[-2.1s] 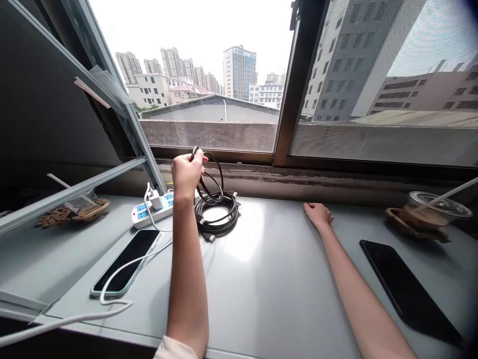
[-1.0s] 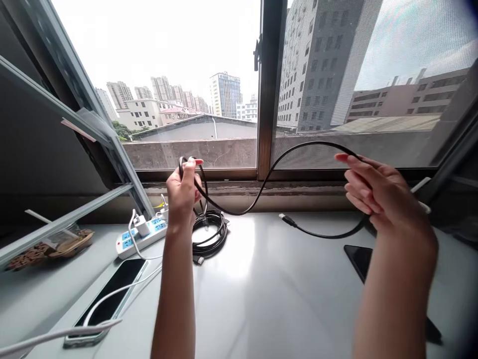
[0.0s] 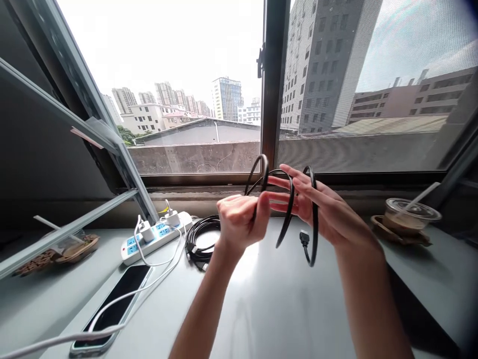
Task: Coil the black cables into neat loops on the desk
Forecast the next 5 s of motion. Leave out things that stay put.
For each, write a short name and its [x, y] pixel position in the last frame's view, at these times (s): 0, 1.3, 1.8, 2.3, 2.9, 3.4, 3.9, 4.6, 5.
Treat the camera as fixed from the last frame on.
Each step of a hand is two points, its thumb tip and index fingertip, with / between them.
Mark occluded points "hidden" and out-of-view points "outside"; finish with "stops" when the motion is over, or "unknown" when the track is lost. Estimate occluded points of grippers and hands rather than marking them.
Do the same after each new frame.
black HDMI cable: [284, 204] [269, 210] [289, 213] [295, 200] [281, 174] [274, 176] [283, 178] [277, 198] [281, 198]
left hand: [265, 196]/[250, 228] [239, 179]/[230, 208] [254, 195]/[252, 209] [293, 213]/[285, 234] [256, 179]/[254, 195] [249, 177]/[247, 191] [237, 174]/[258, 197] [248, 179]/[260, 189] [267, 185]/[270, 172]
right hand: [293, 178]/[281, 165] [276, 201]/[279, 189] [288, 193]/[285, 173] [300, 191]/[301, 161] [295, 172]/[317, 147] [291, 174]/[310, 147] [305, 167]/[319, 152] [301, 171]/[297, 163] [301, 169]/[298, 164]

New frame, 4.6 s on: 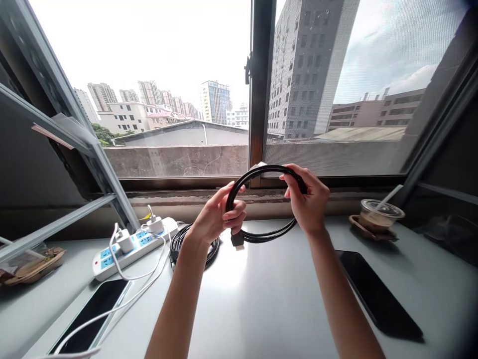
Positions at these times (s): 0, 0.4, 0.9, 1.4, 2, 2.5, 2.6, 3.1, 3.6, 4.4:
black HDMI cable: [265, 202] hidden [265, 208] [277, 215] [291, 196] [289, 210] [281, 218] [269, 238] [264, 242] [264, 242]
left hand: [236, 183]/[248, 193] [255, 190]/[258, 177] [246, 183]/[235, 202] [250, 184]/[247, 202] [261, 200]/[248, 204] [259, 199]/[250, 207] [261, 207]/[250, 216] [248, 221]/[243, 222] [218, 214]/[210, 221] unknown
right hand: [287, 175]/[283, 168] [287, 174]/[284, 169] [281, 182]/[275, 162] [269, 187]/[271, 177] [276, 176]/[281, 166] [281, 188]/[284, 174] [279, 204]/[274, 195] [273, 225]/[274, 225] [276, 219]/[277, 212] [276, 191]/[273, 188]

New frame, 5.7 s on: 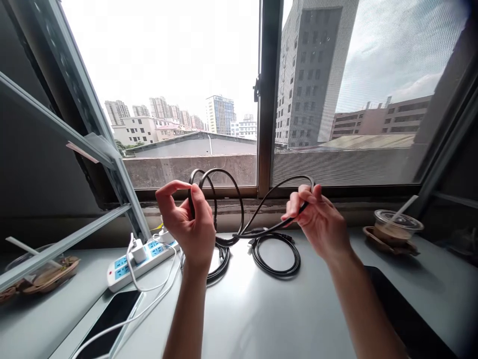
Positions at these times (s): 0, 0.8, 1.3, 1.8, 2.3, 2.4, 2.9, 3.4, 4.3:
black HDMI cable: [243, 211] [277, 206] [288, 222] [283, 232] [271, 227] [272, 228] [303, 232] [351, 245] [363, 213]
left hand: [198, 186]/[191, 193] [176, 188]/[174, 200] [191, 183]/[185, 182] [230, 184]/[232, 185] [291, 240]/[288, 255] [302, 242]/[291, 261] [278, 238]/[273, 182] [272, 202]/[273, 213] [294, 215]/[294, 232]

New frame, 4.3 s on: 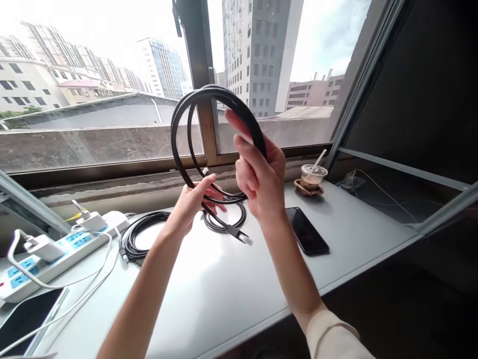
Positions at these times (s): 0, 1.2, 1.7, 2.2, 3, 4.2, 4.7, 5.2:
black HDMI cable: [218, 148] [160, 165] [152, 178] [123, 197] [146, 201] [227, 205] [224, 215] [223, 216]
left hand: [218, 176]/[222, 192] [159, 164]/[170, 169] [178, 169]/[187, 182] [153, 160]/[163, 202] [125, 145]/[129, 192] [213, 201]/[209, 191] [216, 205]/[213, 199] [241, 239]/[238, 226]
right hand: [238, 123]/[220, 118] [198, 160]/[209, 122] [217, 151]/[235, 127] [222, 151]/[224, 122] [168, 189]/[180, 138] [237, 189]/[239, 190] unknown

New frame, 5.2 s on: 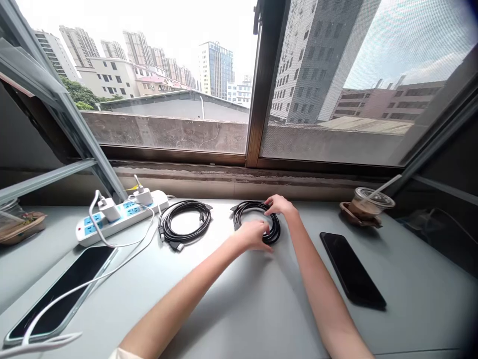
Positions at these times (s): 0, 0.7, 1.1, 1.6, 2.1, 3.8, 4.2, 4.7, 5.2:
black HDMI cable: [185, 221] [185, 221] [185, 221] [185, 221] [185, 221] [170, 187] [213, 186] [226, 182] [228, 188]
left hand: [271, 251]/[269, 235] [266, 247]/[270, 236] [265, 244]/[267, 238] [262, 234]/[267, 233] [255, 210]/[248, 213] [166, 159]/[164, 169] [223, 158]/[219, 152] [238, 158]/[235, 160] [238, 161]/[227, 173]
right hand: [265, 207]/[267, 206] [263, 207]/[264, 207] [264, 204]/[265, 203] [266, 203]/[267, 201] [271, 193]/[270, 189] [263, 183]/[260, 180] [218, 215]/[216, 203] [233, 193]/[229, 196] [248, 168]/[238, 180]

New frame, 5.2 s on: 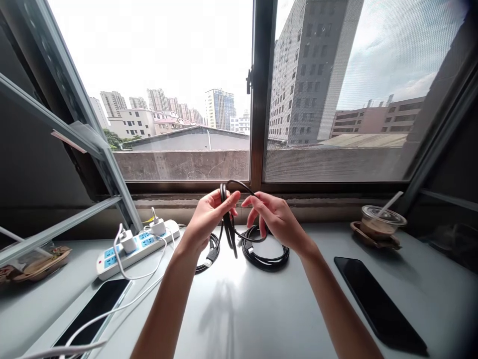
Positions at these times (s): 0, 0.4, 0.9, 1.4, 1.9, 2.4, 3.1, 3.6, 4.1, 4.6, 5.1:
black HDMI cable: [235, 215] [240, 209] [239, 200] [236, 211] [234, 209] [243, 208] [258, 209] [278, 210] [254, 216] [252, 227] [237, 232]
left hand: [242, 194]/[234, 204] [188, 172]/[195, 181] [161, 177]/[159, 202] [202, 182]/[200, 224] [225, 194]/[215, 229] [240, 197]/[227, 229] [275, 223]/[260, 239] [255, 206]/[242, 183] [253, 207]/[225, 161] unknown
right hand: [250, 199]/[243, 209] [297, 176]/[285, 182] [325, 169]/[318, 176] [298, 183]/[276, 182] [258, 200]/[250, 190] [262, 191]/[256, 178] [267, 194]/[267, 177] [279, 190]/[275, 179] [250, 234]/[244, 187] [257, 216]/[246, 206] [239, 223]/[233, 208]

